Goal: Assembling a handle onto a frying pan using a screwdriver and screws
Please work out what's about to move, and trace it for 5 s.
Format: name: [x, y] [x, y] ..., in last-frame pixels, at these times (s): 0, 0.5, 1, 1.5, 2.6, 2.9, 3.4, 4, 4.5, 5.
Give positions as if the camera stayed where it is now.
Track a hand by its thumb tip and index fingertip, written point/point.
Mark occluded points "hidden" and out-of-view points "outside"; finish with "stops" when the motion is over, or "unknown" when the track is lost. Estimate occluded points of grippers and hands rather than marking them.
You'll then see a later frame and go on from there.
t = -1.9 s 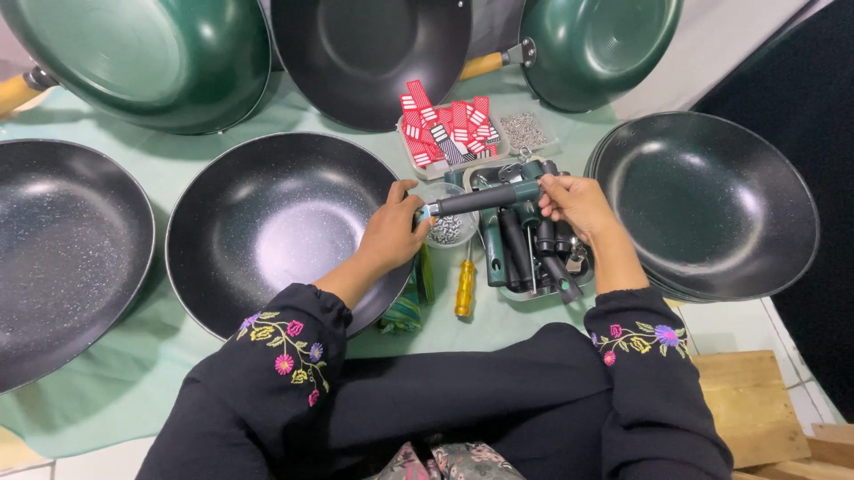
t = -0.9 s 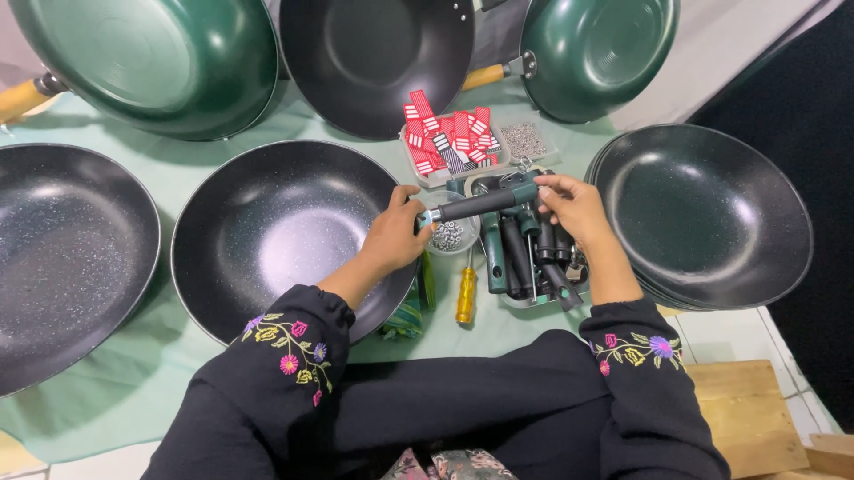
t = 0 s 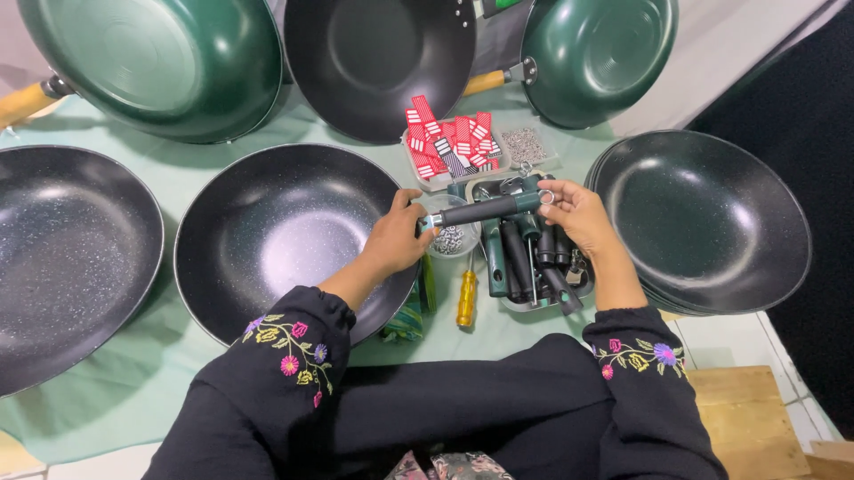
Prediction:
right hand: [540, 210]/[541, 185] [543, 210]/[543, 187] [543, 196]/[540, 195] [543, 203]/[541, 189] [543, 195]/[540, 211] [541, 199]/[543, 221] [541, 201]/[543, 206] [547, 196]/[546, 204] [544, 201]/[549, 189] [544, 197]/[541, 186]

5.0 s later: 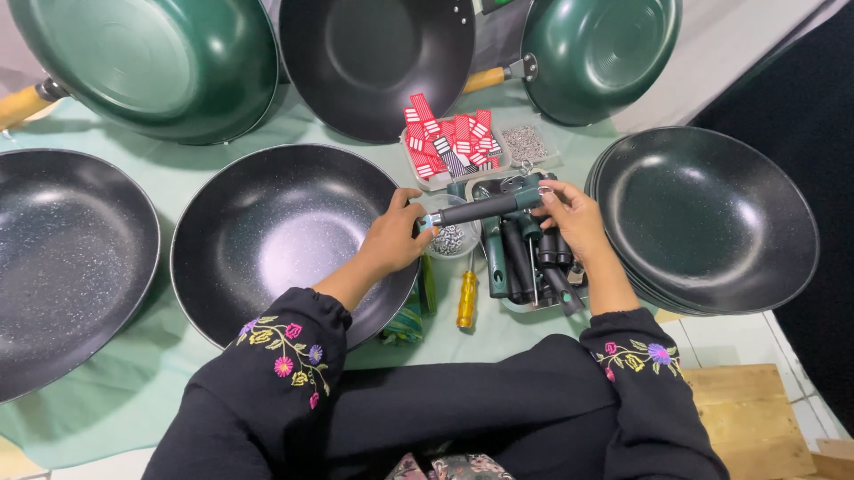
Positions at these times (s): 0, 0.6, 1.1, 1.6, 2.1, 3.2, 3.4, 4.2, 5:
right hand: [545, 195]/[542, 185] [549, 188]/[544, 205] [554, 189]/[546, 190] [545, 195]/[542, 193] [540, 205]/[541, 193] [540, 197]/[540, 218] [541, 197]/[542, 208] [549, 196]/[541, 199] [539, 218]/[540, 192]

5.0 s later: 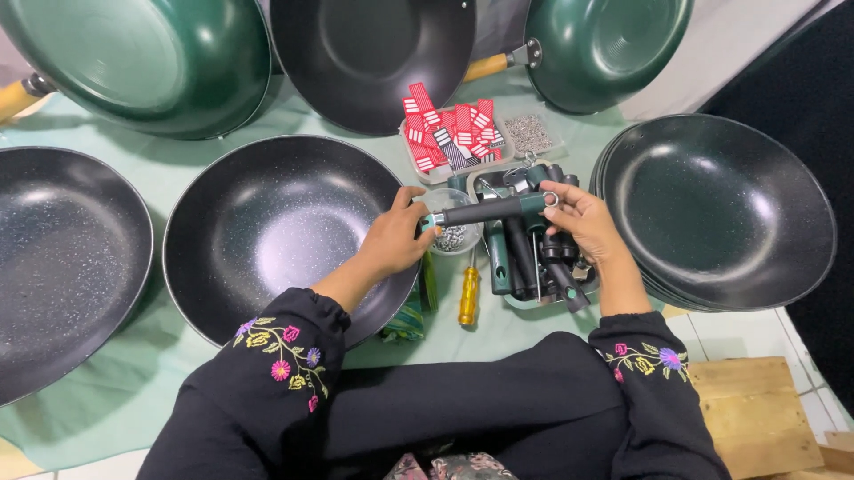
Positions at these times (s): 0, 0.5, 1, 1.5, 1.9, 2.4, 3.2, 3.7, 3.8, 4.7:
right hand: [543, 212]/[544, 185] [546, 208]/[545, 185] [548, 209]/[548, 182] [550, 196]/[548, 214] [549, 190]/[549, 186] [550, 202]/[545, 177] [548, 191]/[547, 205] [547, 203]/[545, 174] [548, 199]/[545, 176] [546, 185]/[545, 205]

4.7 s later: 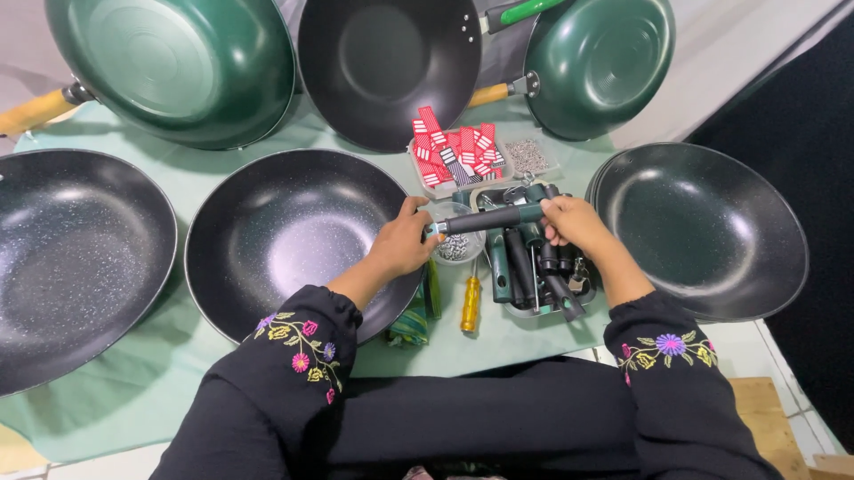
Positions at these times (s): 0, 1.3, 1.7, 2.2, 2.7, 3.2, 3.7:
left hand: [442, 237]/[429, 227] [442, 241]/[428, 233] [442, 240]/[429, 232] [443, 242]/[429, 233] [445, 246]/[432, 230] [449, 197]/[441, 196] [538, 122]/[527, 144]
right hand: [544, 203]/[542, 222] [538, 208]/[539, 230] [536, 203]/[536, 213] [540, 204]/[535, 211] [537, 205]/[543, 215] [545, 149]/[544, 149] [531, 153]/[522, 157]

